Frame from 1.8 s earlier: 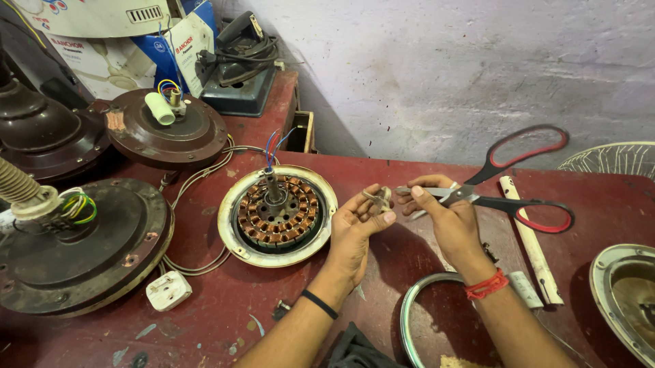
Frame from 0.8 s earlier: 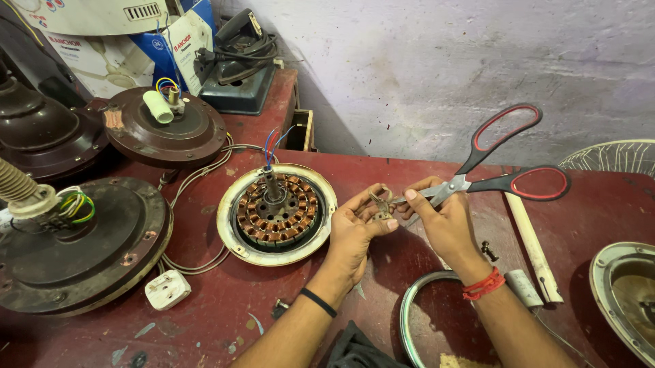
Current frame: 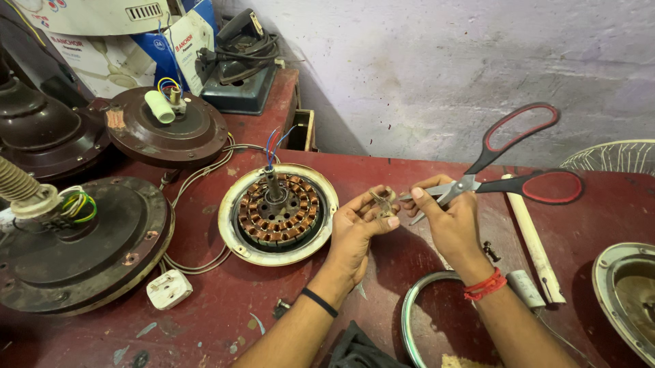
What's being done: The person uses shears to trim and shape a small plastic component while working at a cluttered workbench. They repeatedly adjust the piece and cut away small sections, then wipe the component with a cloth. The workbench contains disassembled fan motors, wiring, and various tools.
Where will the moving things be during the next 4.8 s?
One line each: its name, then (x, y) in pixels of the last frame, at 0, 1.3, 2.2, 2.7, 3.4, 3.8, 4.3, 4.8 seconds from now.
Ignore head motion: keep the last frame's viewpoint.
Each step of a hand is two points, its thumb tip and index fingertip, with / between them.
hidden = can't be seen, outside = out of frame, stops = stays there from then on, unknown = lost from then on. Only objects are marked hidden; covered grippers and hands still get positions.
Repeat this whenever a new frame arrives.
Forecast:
red and black scissors: (483, 178) (487, 195) (492, 192) (483, 192) (484, 191) (486, 189) (485, 196) (482, 196)
left hand: (394, 223)/(386, 189) (380, 206)/(386, 199) (393, 218)/(386, 196) (387, 216)/(385, 196) (385, 212)/(378, 197) stops

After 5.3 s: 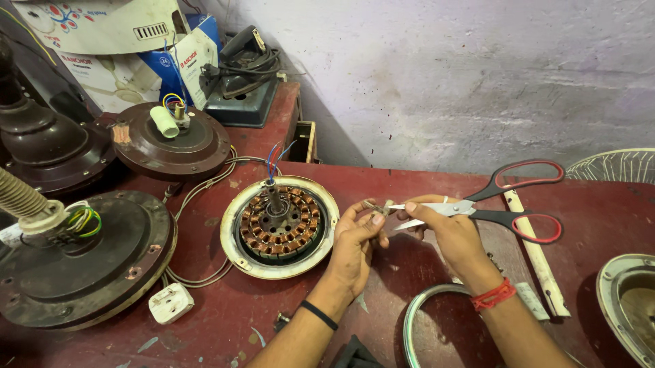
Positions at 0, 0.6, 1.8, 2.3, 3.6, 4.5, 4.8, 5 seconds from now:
red and black scissors: (481, 206) (483, 201) (483, 206) (472, 206) (468, 202) (457, 205) (462, 206) (472, 201)
left hand: (380, 216)/(374, 201) (387, 224)/(377, 200) (384, 240)/(378, 197) (383, 245)/(379, 192) (396, 233)/(380, 195) stops
right hand: (414, 210)/(405, 211) (420, 212)/(415, 215) (414, 212)/(408, 213) (403, 215)/(398, 214) (406, 215)/(401, 214) (402, 220)/(397, 218) (404, 218)/(400, 218) (410, 210)/(408, 209)

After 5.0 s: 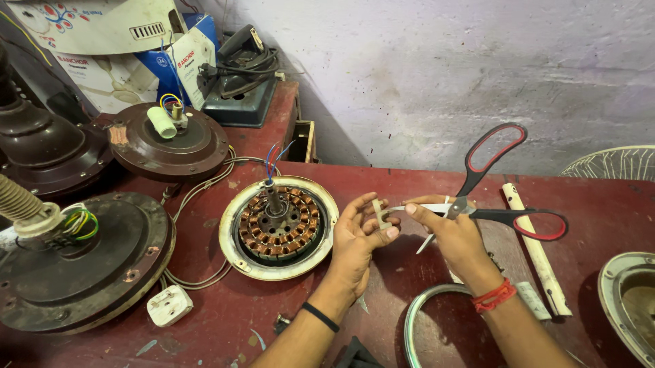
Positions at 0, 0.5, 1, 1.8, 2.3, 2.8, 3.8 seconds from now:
red and black scissors: (473, 200) (460, 205) (457, 205) (469, 207) (470, 211) (475, 215) (479, 218)
left hand: (395, 232)/(377, 195) (398, 236)/(366, 202) (397, 234)/(365, 202) (389, 225)/(367, 193) (383, 216)/(381, 198) stops
right hand: (410, 210)/(407, 208) (399, 215)/(394, 213) (398, 214)/(392, 214) (408, 208)/(406, 208) (404, 211)/(404, 209) (407, 212)/(406, 213) (410, 207)/(409, 208)

